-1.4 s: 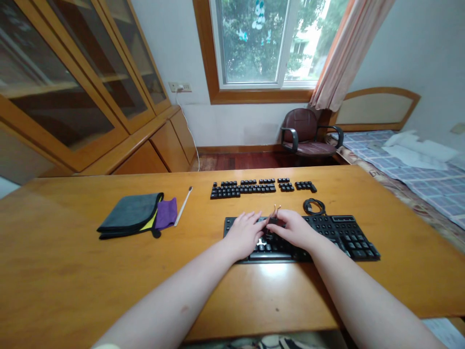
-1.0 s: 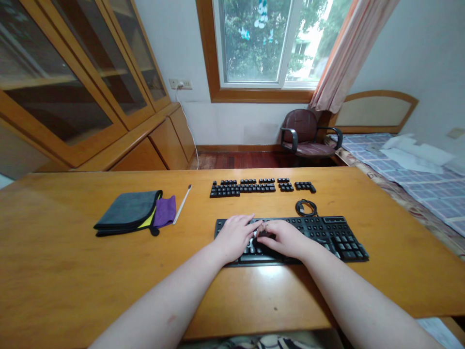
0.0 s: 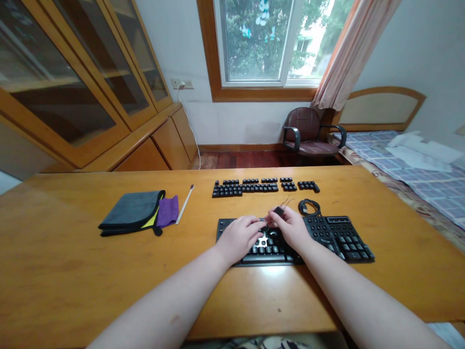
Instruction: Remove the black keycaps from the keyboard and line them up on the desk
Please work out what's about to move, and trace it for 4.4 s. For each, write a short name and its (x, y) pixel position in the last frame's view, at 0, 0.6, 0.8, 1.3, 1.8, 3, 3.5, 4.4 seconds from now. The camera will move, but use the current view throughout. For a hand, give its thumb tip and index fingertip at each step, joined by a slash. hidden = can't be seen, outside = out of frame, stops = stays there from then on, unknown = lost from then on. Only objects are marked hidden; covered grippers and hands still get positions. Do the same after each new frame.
wire keycap puller: (278, 211) (276, 213) (274, 215) (275, 215) (275, 220) (271, 229) (278, 223) (277, 224)
left hand: (262, 234)/(267, 225) (261, 234)/(267, 227) (260, 232)/(265, 228) (259, 231)/(265, 227) (258, 232)/(257, 222) (257, 225)/(256, 222) (251, 195)/(255, 194) (251, 199)/(252, 198)
right hand: (271, 213)/(270, 214) (269, 216)/(267, 215) (266, 220)/(266, 217) (267, 218)/(267, 216) (265, 223)/(262, 222) (261, 236)/(257, 233) (265, 224)/(262, 223) (266, 224)/(262, 223)

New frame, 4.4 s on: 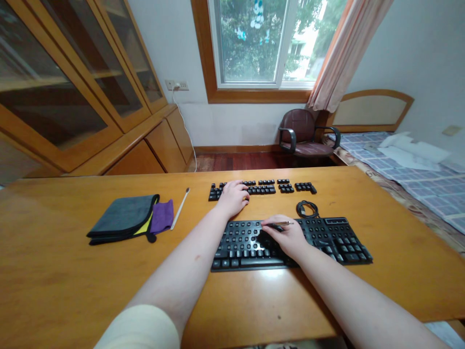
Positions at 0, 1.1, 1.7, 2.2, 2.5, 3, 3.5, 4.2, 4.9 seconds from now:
wire keycap puller: (275, 227) (275, 227) (275, 226) (276, 221) (272, 222) (270, 221) (267, 228) (258, 242) (276, 215)
left hand: (248, 202)/(250, 201) (242, 198)/(244, 197) (243, 199)/(243, 194) (256, 228)/(261, 216) (250, 238)/(258, 222) (244, 239)/(261, 226) (245, 234)/(260, 226) (246, 235)/(260, 227) (253, 232)/(260, 223)
right hand: (264, 227)/(261, 226) (264, 227)/(261, 226) (264, 226)/(262, 225) (268, 223)/(264, 223) (267, 225)/(265, 226) (267, 224)/(264, 223) (264, 230)/(261, 233) (257, 251)/(254, 250) (269, 217)/(269, 218)

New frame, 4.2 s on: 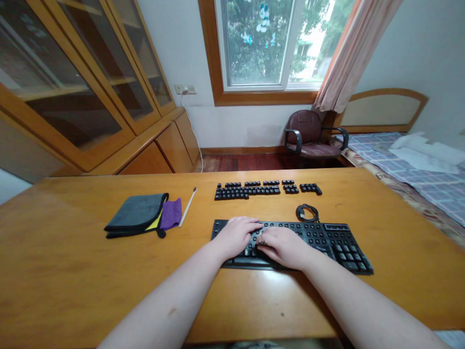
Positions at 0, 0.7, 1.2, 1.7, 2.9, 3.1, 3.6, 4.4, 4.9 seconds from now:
wire keycap puller: (262, 240) (280, 215) (276, 215) (282, 213) (282, 213) (282, 212) (282, 212) (271, 229) (268, 244)
black keycap: hidden (266, 229) (266, 230) hidden hidden hidden (250, 195) stops
left hand: (250, 234)/(264, 226) (258, 231)/(264, 222) (262, 236)/(269, 232) (265, 224)/(269, 221) (253, 198)/(254, 197) (253, 198)/(253, 197) (251, 197)/(252, 196) (261, 242)/(267, 230) (253, 240)/(265, 228)
right hand: (261, 249)/(258, 249) (274, 217)/(273, 218) (270, 218)/(269, 218) (275, 214)/(275, 212) (275, 213)/(274, 213) (276, 213)/(274, 213) (276, 214)/(274, 213) (267, 236)/(264, 237) (264, 247)/(262, 247)

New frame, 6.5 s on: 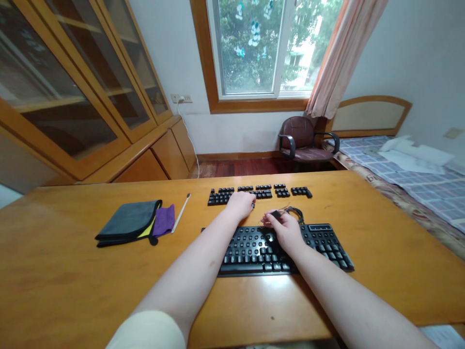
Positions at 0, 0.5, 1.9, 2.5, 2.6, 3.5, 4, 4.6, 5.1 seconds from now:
wire keycap puller: (275, 215) (276, 214) (266, 231) (262, 246) (263, 244) (271, 220) (273, 217) (286, 211) (286, 210)
black keycap: hidden hidden hidden hidden (257, 259) (261, 233) (259, 218) (258, 205) (255, 200)
left hand: (252, 205)/(254, 202) (251, 202)/(251, 203) (254, 240)/(257, 226) (251, 239)/(255, 227) (251, 238)/(254, 226) (257, 240)/(263, 234) (261, 241)/(266, 236) (259, 207)/(259, 203) (257, 204)/(258, 199)
right hand: (268, 214)/(266, 215) (268, 214)/(265, 216) (261, 235)/(264, 245) (255, 253)/(257, 254) (255, 251)/(256, 251) (260, 223)/(258, 228) (262, 218)/(261, 223) (276, 207)/(273, 211) (274, 207)/(272, 210)

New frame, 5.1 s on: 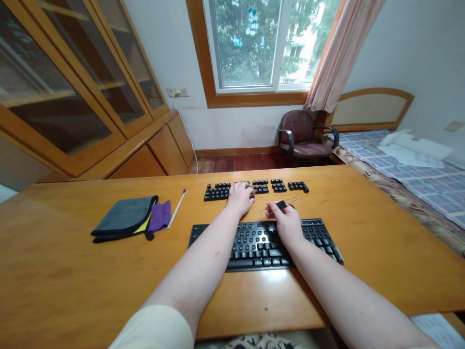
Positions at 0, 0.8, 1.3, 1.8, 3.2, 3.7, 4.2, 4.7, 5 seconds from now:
wire keycap puller: (281, 206) (281, 206) (281, 205) (281, 205) (281, 206) (275, 209) (261, 230) (254, 245) (258, 235)
left hand: (254, 200)/(254, 194) (252, 197)/(253, 196) (253, 198)/(255, 196) (254, 198)/(254, 196) (250, 196)/(250, 194) (253, 189)/(252, 189) (245, 234)/(248, 222) stops
right hand: (270, 202)/(268, 206) (270, 203)/(268, 206) (270, 203)/(268, 206) (270, 203)/(268, 206) (269, 203)/(268, 207) (265, 208)/(266, 207) (253, 235)/(253, 242) (249, 251)/(247, 251) (251, 236)/(250, 242)

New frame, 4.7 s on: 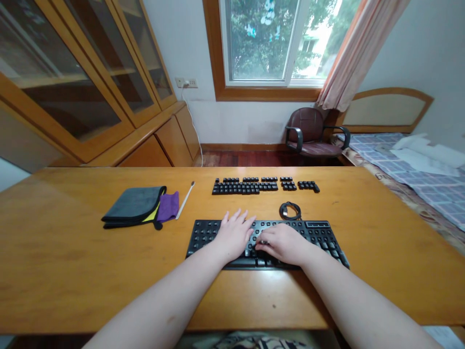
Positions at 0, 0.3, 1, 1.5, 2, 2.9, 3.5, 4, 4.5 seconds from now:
wire keycap puller: (262, 241) (267, 232) (276, 213) (273, 214) (276, 212) (295, 204) (294, 205) (294, 205) (279, 220)
black keycap: hidden (260, 244) (265, 225) (263, 229) (264, 213) (265, 194) (262, 191) stops
left hand: (253, 230)/(256, 218) (252, 229)/(255, 217) (261, 233)/(269, 227) (260, 234)/(265, 231) (262, 234)/(265, 229) (267, 197)/(267, 194) (263, 193)/(262, 191) (265, 184)/(264, 182) (275, 255)/(264, 221)
right hand: (257, 248)/(255, 247) (259, 233)/(258, 238) (266, 213)/(265, 218) (264, 214)/(263, 220) (266, 211)/(265, 216) (286, 199)/(281, 203) (287, 199)/(281, 203) (286, 200)/(281, 203) (273, 218)/(272, 222)

